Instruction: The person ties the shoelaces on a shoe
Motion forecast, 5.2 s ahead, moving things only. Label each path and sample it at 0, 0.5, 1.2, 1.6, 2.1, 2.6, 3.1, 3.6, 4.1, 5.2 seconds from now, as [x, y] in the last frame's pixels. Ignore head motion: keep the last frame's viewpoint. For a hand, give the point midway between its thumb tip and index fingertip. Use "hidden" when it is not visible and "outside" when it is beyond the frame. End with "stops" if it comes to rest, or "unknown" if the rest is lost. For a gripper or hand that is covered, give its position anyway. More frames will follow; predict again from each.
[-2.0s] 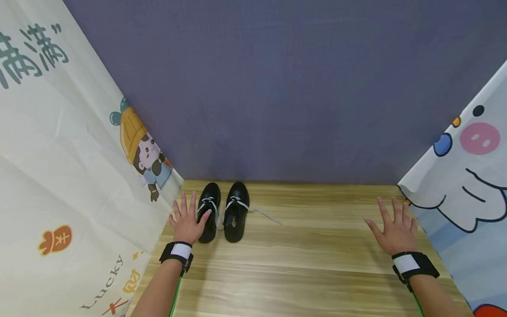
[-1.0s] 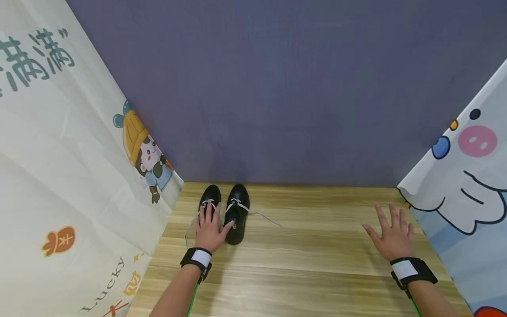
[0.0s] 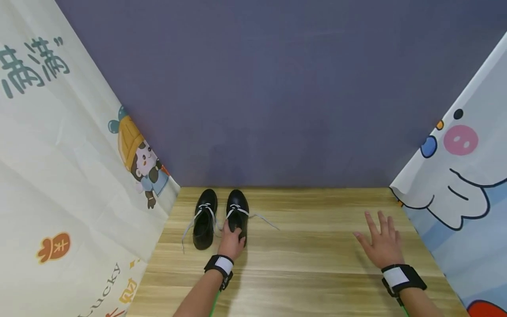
black leather shoe: [237, 217] [254, 227] [277, 247] [289, 259] [289, 265] stops
white shoelace: [237, 209] [253, 219] [277, 238] [289, 250] stops
left hand: [244, 237] [263, 251] [286, 272] [298, 283] [281, 256] [281, 258] [280, 261] [272, 260] [262, 259] [264, 245]
right hand: [366, 224] [346, 232] [327, 239] [321, 243] [310, 247] [300, 257] [305, 264] [314, 260] [324, 264] [322, 252]

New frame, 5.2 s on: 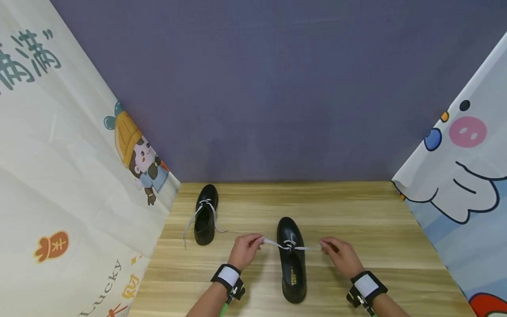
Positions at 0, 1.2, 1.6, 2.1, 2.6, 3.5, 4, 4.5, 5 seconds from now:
left hand: [266, 239] [278, 229] [281, 230] [289, 230] [293, 235] [293, 239] [293, 240] stops
right hand: [324, 246] [317, 227] [310, 226] [300, 230] [297, 236] [291, 246] [294, 242] [292, 248] [297, 251]

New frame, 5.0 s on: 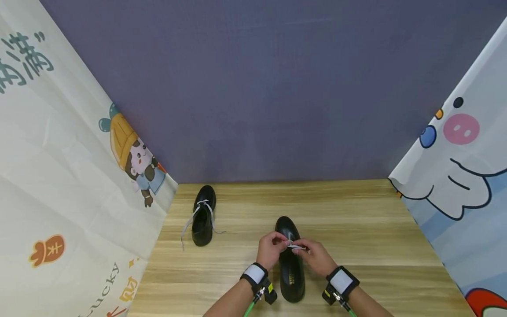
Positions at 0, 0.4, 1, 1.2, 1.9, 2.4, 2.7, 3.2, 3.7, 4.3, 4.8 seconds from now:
left hand: [291, 243] [287, 243] [261, 246] [252, 248] [247, 252] [275, 246] [282, 251] [282, 250] [281, 252] [273, 255] [272, 249]
right hand: [294, 250] [299, 249] [325, 251] [336, 252] [342, 255] [303, 251] [300, 258] [302, 261] [305, 257] [308, 254] [312, 261]

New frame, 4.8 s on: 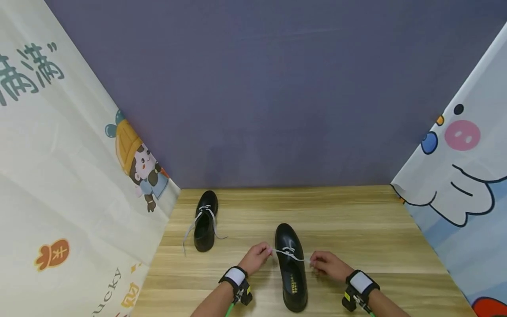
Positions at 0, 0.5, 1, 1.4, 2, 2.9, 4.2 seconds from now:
left hand: [274, 255] [280, 244] [289, 241] [290, 241] [288, 243] [291, 240] [291, 240]
right hand: [314, 267] [306, 250] [297, 240] [297, 240] [300, 241] [296, 237] [295, 238]

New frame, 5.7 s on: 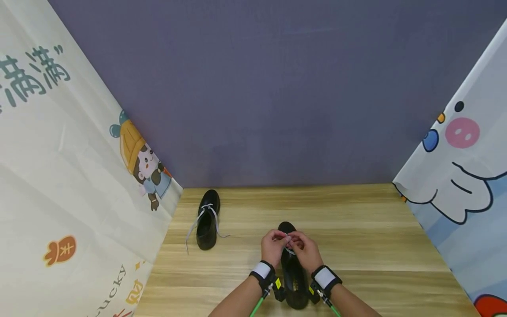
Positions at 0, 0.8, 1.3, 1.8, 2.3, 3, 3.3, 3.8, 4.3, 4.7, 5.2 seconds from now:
right hand: [292, 240] [293, 246] [294, 246] [294, 247] [294, 248] [294, 248] [294, 247] [296, 254] [295, 252] [297, 252] [302, 254]

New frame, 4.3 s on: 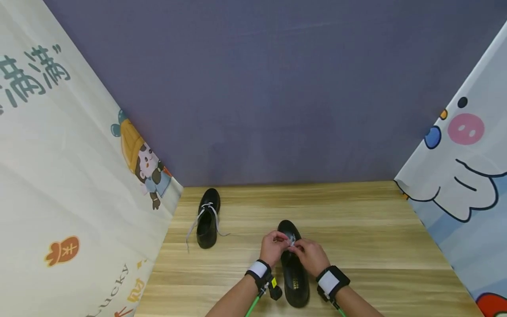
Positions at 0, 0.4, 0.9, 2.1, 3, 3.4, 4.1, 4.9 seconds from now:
left hand: [292, 242] [290, 242] [285, 243] [282, 246] [285, 244] [286, 246] [287, 247] [278, 252]
right hand: [295, 251] [297, 251] [302, 253] [301, 250] [304, 254] [309, 253] [298, 259] [305, 255]

